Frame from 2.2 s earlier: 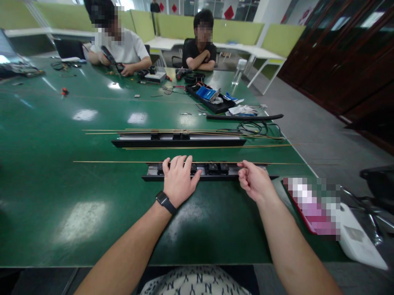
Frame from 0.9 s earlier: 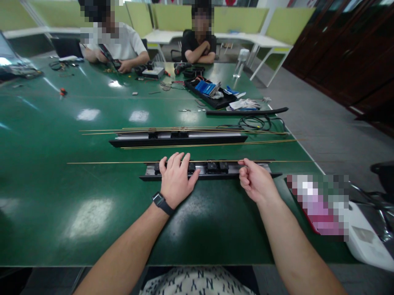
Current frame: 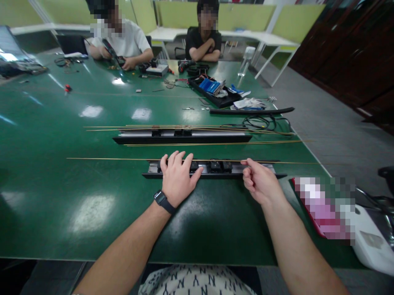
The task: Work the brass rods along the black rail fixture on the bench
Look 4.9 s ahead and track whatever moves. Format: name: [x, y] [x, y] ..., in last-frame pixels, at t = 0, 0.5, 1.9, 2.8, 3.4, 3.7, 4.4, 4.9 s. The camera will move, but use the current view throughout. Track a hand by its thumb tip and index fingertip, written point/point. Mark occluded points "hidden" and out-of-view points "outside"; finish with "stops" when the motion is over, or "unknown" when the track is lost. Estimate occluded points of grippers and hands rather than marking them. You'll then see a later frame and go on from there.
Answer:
long thin brass rod: [206, 161] [204, 161] [202, 161] [196, 160] [192, 160] [189, 160] [185, 160] [180, 160]

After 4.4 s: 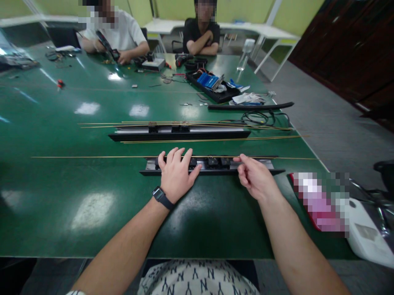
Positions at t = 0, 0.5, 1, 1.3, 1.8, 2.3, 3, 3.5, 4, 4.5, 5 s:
long thin brass rod: [182, 157] [178, 157] [174, 157] [170, 157] [167, 156] [160, 156] stops
left hand: [199, 165]/[193, 151] [199, 165]/[193, 151] [199, 165]/[192, 151] [199, 165]/[193, 151] [199, 165]/[192, 151] [198, 165]/[192, 151] [199, 165]/[192, 151] [203, 166]/[198, 153] [206, 166]/[203, 156] stops

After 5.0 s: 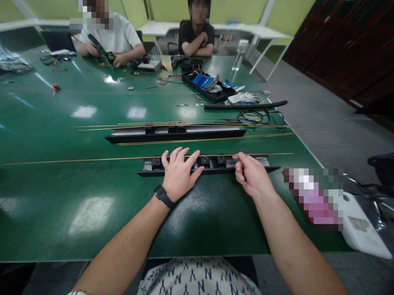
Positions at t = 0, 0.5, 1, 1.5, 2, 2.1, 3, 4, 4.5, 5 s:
left hand: [201, 166]/[199, 153] [197, 165]/[188, 152] stops

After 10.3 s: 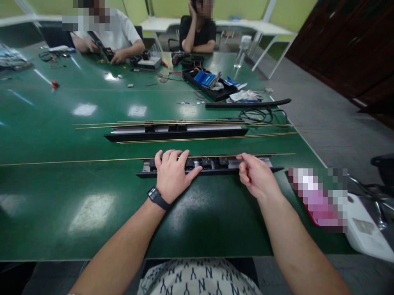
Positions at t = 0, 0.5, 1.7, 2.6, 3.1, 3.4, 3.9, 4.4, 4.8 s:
long thin brass rod: [155, 158] [155, 158] [153, 158] [147, 158] [146, 158] stops

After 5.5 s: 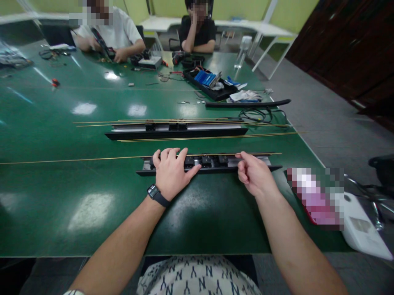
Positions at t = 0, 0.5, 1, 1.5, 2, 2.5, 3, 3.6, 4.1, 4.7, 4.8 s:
long thin brass rod: [143, 157] [142, 157] [141, 157] [140, 157] [140, 157] [139, 157] [137, 157] stops

